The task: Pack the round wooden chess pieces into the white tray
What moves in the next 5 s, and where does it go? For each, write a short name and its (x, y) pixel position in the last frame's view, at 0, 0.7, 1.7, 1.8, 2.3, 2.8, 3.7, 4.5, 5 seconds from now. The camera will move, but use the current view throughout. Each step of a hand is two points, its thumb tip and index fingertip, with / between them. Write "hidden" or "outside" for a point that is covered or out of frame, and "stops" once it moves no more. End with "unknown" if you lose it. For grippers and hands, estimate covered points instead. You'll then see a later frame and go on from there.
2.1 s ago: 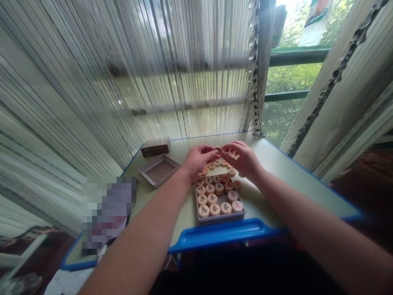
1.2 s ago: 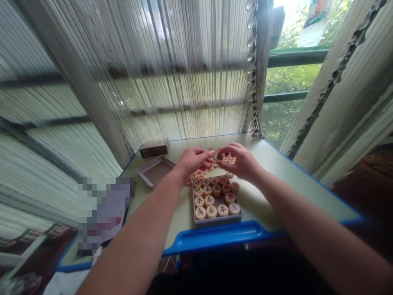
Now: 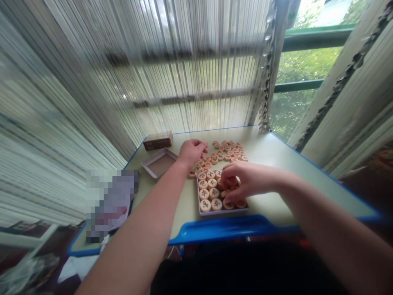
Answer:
right hand: (229, 202)/(228, 192) (232, 193)/(227, 196) (225, 194)/(223, 195) (226, 194)/(221, 196) (232, 190)/(223, 196) (231, 193)/(226, 198) (226, 182)/(224, 182) (229, 192)/(226, 192) (224, 173)/(221, 173)

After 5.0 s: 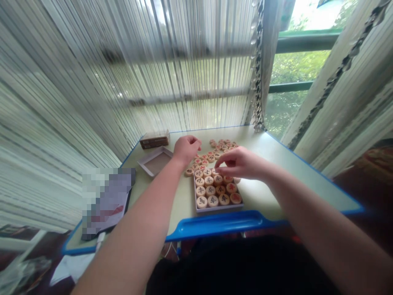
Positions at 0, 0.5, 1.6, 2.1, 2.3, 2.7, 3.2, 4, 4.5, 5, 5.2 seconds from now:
round wooden chess piece: hidden hidden hidden (235, 154) (232, 156) (230, 145) (222, 150) (221, 147) (224, 185) (218, 188) (218, 188)
left hand: (201, 142)/(201, 147) (198, 155)/(199, 155) (189, 159)/(196, 154) (188, 156)/(194, 152) (192, 154)/(198, 151) (206, 150)/(209, 149) (222, 155)/(222, 153) (220, 149)/(219, 149) (189, 165)/(189, 165) (186, 168)/(187, 167) (186, 170)/(188, 170)
right hand: (220, 171)/(218, 171) (231, 154)/(230, 153) (244, 149)/(235, 145) (234, 155)/(232, 154) (234, 155)/(234, 156) (229, 151)/(230, 144) (225, 151)/(226, 148) (221, 152)/(218, 145) (223, 193)/(219, 185) (218, 192)/(217, 185) (218, 193)/(217, 186)

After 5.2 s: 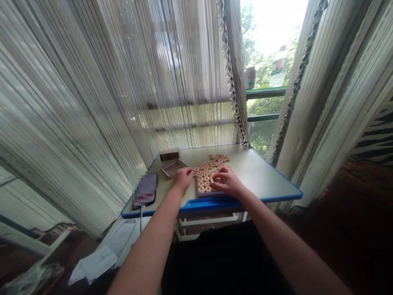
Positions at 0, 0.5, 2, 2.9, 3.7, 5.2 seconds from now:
right hand: (212, 183)/(212, 180) (214, 183)/(213, 179) (217, 184)/(216, 185) (224, 177)/(220, 176) (222, 178)/(219, 178) (229, 171)/(229, 172)

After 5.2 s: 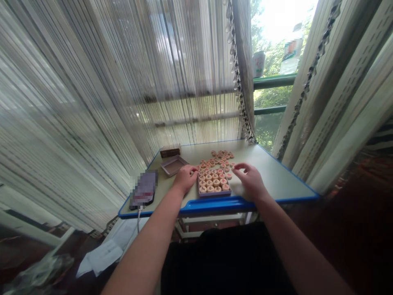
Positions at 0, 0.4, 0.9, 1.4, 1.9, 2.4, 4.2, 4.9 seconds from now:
left hand: (197, 171)/(199, 171) (197, 171)/(198, 172) (197, 172)/(199, 173) (197, 172)/(199, 173) (197, 171)/(199, 173) (194, 169)/(197, 168) (218, 173)/(218, 173) (217, 172)/(215, 174)
right hand: (234, 169)/(234, 170) (234, 169)/(232, 167) (216, 183)/(212, 172) (216, 184)/(211, 174) (218, 185)/(216, 184) (216, 177)/(217, 179) (225, 158)/(225, 161) (229, 154)/(229, 157)

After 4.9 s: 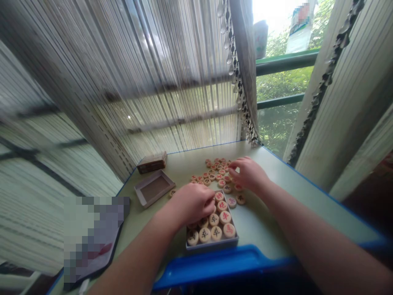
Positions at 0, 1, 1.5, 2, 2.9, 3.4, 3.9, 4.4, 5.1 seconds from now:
left hand: (215, 203)/(213, 205) (209, 205)/(209, 206) (211, 203)/(208, 203) (202, 187)/(205, 187) (195, 182)/(199, 182) (195, 182)/(201, 180) (195, 182)/(199, 183) (175, 166)/(182, 161) (157, 207)/(154, 206)
right hand: (230, 168)/(229, 170) (223, 175)/(223, 177) (223, 177)/(222, 180) (221, 179)/(220, 180) (212, 215)/(212, 216) (208, 206)/(209, 211) (220, 192)/(215, 190) (212, 219)/(212, 218) (215, 185)/(217, 183)

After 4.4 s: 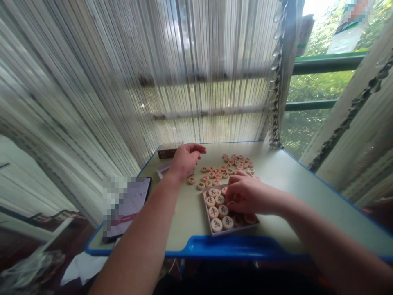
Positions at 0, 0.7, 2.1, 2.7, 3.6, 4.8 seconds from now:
round wooden chess piece: hidden (170, 210) (197, 185) (202, 189) (208, 192) hidden
left hand: (198, 153)/(205, 150) (179, 187)/(174, 186) (204, 190)/(201, 182) (206, 194)/(207, 185) (207, 193)/(212, 193) (215, 194)/(217, 188)
right hand: (231, 206)/(231, 205) (236, 176)/(236, 175) (228, 182)/(224, 179) (223, 197)/(216, 195) (227, 192)/(221, 194) (224, 191)/(218, 192)

